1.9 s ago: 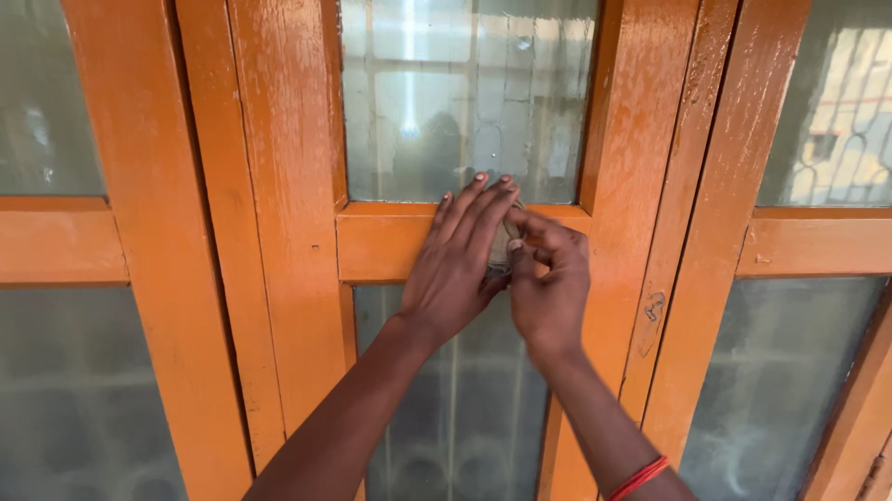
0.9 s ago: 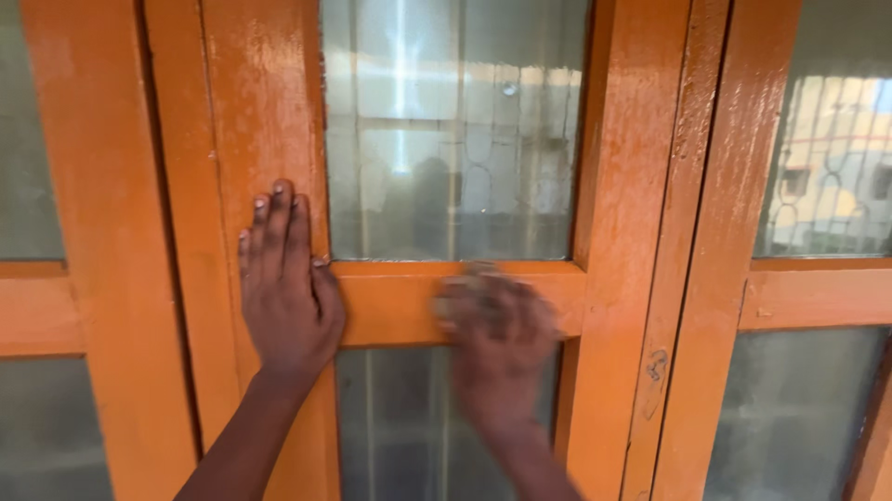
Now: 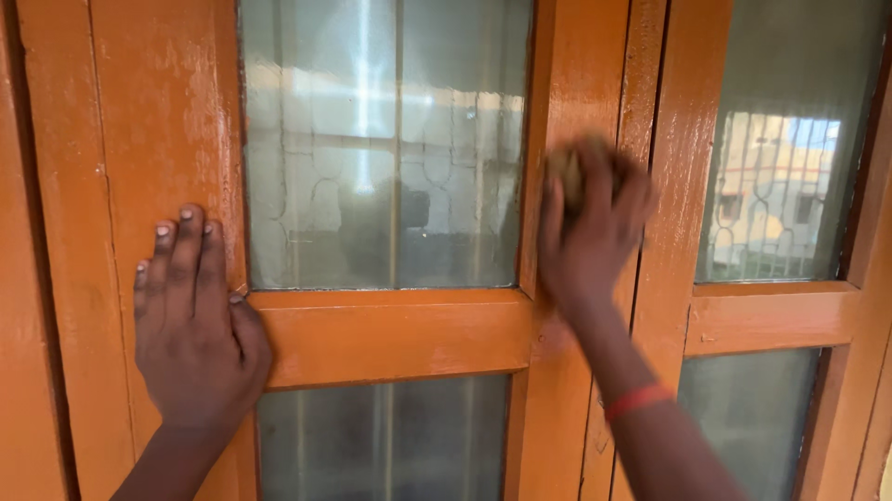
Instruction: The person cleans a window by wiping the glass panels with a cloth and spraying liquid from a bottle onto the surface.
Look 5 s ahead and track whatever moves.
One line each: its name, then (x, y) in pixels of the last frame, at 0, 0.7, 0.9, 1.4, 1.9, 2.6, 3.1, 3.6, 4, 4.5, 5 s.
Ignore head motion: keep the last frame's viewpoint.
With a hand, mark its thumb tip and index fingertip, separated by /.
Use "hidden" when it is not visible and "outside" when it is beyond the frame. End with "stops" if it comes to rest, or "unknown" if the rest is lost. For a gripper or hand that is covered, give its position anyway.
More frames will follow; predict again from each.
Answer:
crumpled grey-brown cloth: (585, 178) (592, 34) (577, 103) (564, 257) (579, 236) (547, 356) (583, 447) (606, 482) (609, 497) outside outside
left hand: (226, 295)/(211, 226) (230, 302)/(214, 233) (230, 301)/(213, 232) (228, 298)/(210, 230) (226, 290)/(208, 222) (524, 431)/(565, 344) (578, 486)/(608, 433) outside/(626, 470) outside/(632, 482) outside/(618, 491) outside/(606, 492)
right hand: (560, 184)/(586, 146) (563, 49)/(592, 5) (551, 119)/(580, 71) (540, 271)/(558, 230) (556, 248)/(577, 213) (543, 371)/(562, 340) (613, 497)/(639, 433) outside outside outside outside

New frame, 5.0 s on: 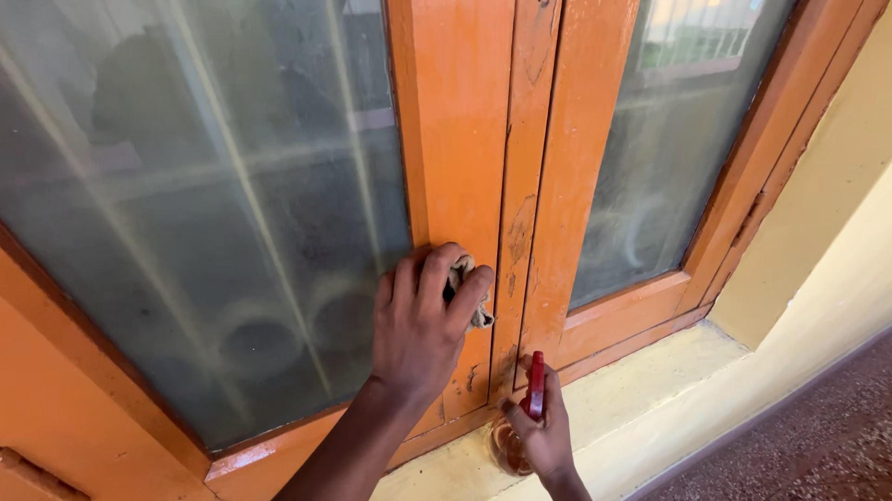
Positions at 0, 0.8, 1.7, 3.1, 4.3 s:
crumpled grey-brown cloth: (463, 289) (466, 307) outside hidden hidden
amber spray bottle with red trigger: (519, 431) (529, 472) hidden hidden hidden
left hand: (456, 302)/(480, 270) (455, 328)/(481, 291) outside unknown
right hand: (508, 402)/(527, 361) (513, 417)/(527, 380) outside/(325, 473) outside outside/(194, 474)

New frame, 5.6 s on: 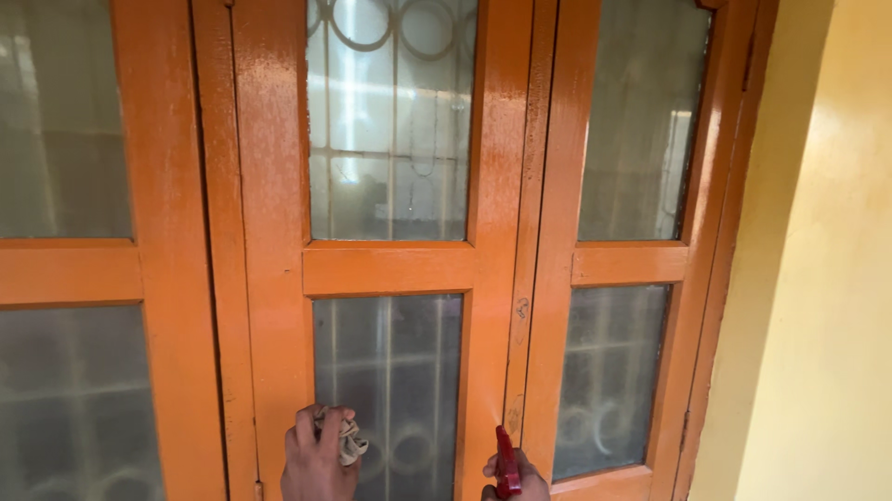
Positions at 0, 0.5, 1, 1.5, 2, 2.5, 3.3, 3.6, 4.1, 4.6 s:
crumpled grey-brown cloth: (341, 436) (362, 438) (366, 449) (367, 452) (307, 482) outside outside outside outside outside
amber spray bottle with red trigger: (507, 479) (539, 483) outside outside outside outside outside outside outside outside
left hand: (352, 456)/(350, 409) (369, 461)/(367, 412) (376, 466)/(372, 422) (378, 474)/(373, 429) (322, 497)/(311, 451) outside/(245, 490) outside outside outside outside
right hand: (497, 478)/(493, 455) (527, 483)/(528, 456) outside/(516, 493) outside/(476, 500) outside outside outside outside outside outside

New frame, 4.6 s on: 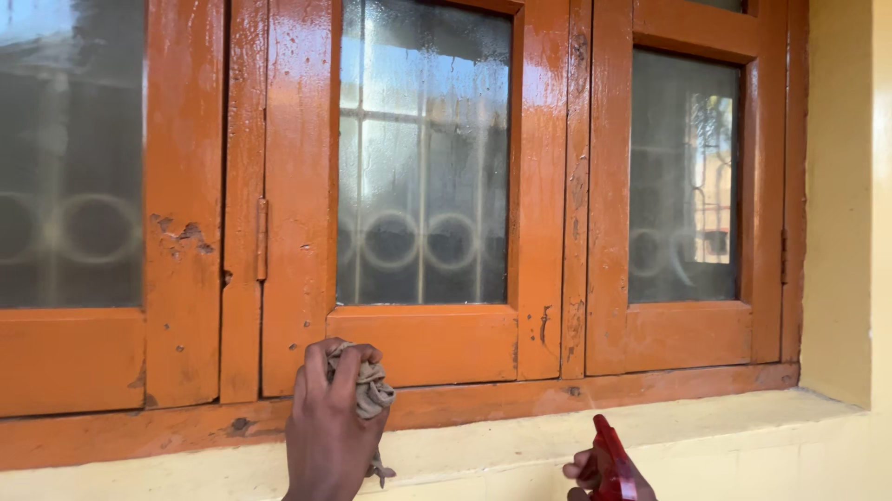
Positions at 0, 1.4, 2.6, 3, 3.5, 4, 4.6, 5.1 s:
crumpled grey-brown cloth: (364, 384) (230, 432) (376, 411) (301, 415) (146, 431) (205, 411) (388, 352) (452, 332)
amber spray bottle with red trigger: (613, 482) outside outside outside outside outside (517, 394) (600, 379)
left hand: (381, 405)/(372, 349) (253, 450)/(233, 402) (392, 430)/(381, 384) (320, 434)/(307, 387) (187, 458)/(156, 398) (231, 434)/(210, 377) (402, 368)/(392, 326) (463, 347)/(457, 309)
right hand: (587, 458)/(595, 422) outside/(383, 487) outside/(617, 476) outside/(457, 488) (330, 495)/(324, 453) (408, 479)/(410, 411) (512, 336)/(517, 299) (585, 325)/(590, 319)

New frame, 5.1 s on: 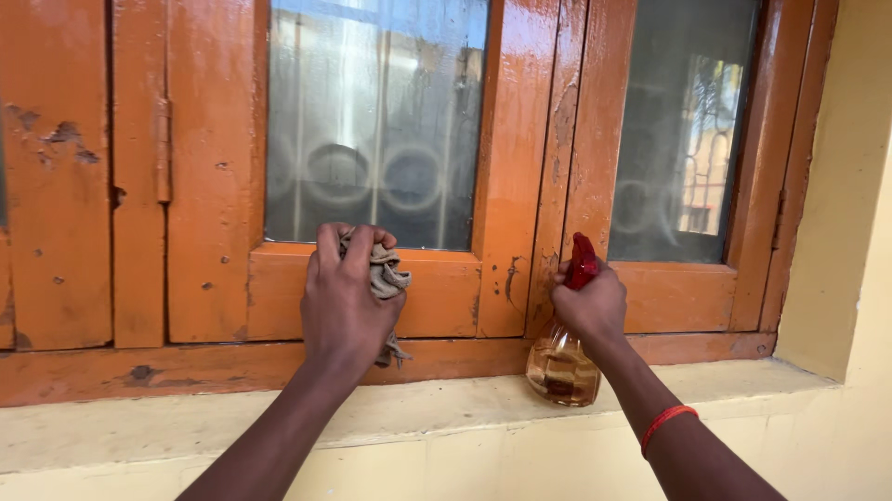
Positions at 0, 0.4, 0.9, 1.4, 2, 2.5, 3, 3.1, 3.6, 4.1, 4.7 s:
crumpled grey-brown cloth: (379, 274) (426, 270) (437, 265) (492, 193) (513, 102) (498, 75) (528, 21) (540, 18) outside outside outside
left hand: (395, 294)/(386, 245) (439, 289)/(432, 242) (450, 283)/(444, 240) (505, 188)/(483, 148) (489, 28)/(498, 59) (370, 43)/(347, 1) outside outside outside outside outside
right hand: (557, 278)/(564, 272) (562, 293)/(567, 282) (541, 286)/(597, 244) (567, 184)/(578, 153) (512, 83)/(533, 76) (488, 58)/(525, 47) (521, 7)/(552, 2) (531, 9)/(563, 6) outside outside outside

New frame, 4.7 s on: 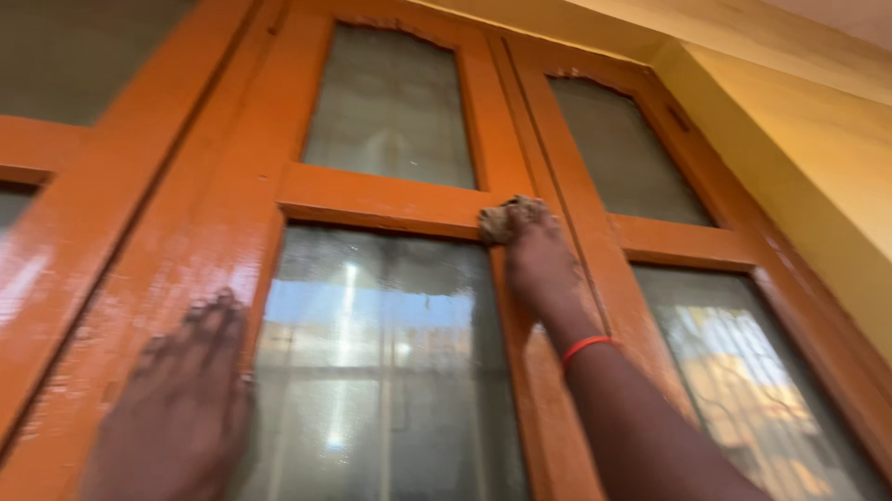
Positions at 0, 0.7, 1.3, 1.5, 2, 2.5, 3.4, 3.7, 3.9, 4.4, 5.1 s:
crumpled grey-brown cloth: (507, 221) (529, 328) (507, 256) (523, 299) (523, 323) (511, 263) (307, 205) (471, 216) (469, 216) (355, 213) (228, 167)
left hand: (242, 373)/(228, 307) (237, 368)/(227, 297) (231, 370)/(224, 295) (229, 367)/(218, 298) (229, 369)/(222, 295) (238, 389)/(229, 317) (231, 423)/(225, 348) (238, 411)/(228, 338) (293, 362)/(282, 296) (434, 209)/(417, 188) (245, 170)/(240, 159)
right hand: (516, 234)/(516, 211) (523, 344)/(531, 321) (510, 269)/(518, 247) (515, 318)/(530, 293) (522, 342)/(524, 318) (508, 270)/(515, 246) (303, 215)/(309, 190) (464, 225)/(476, 204) (470, 234)/(486, 191) (431, 242)/(443, 202) (484, 267)/(503, 223)

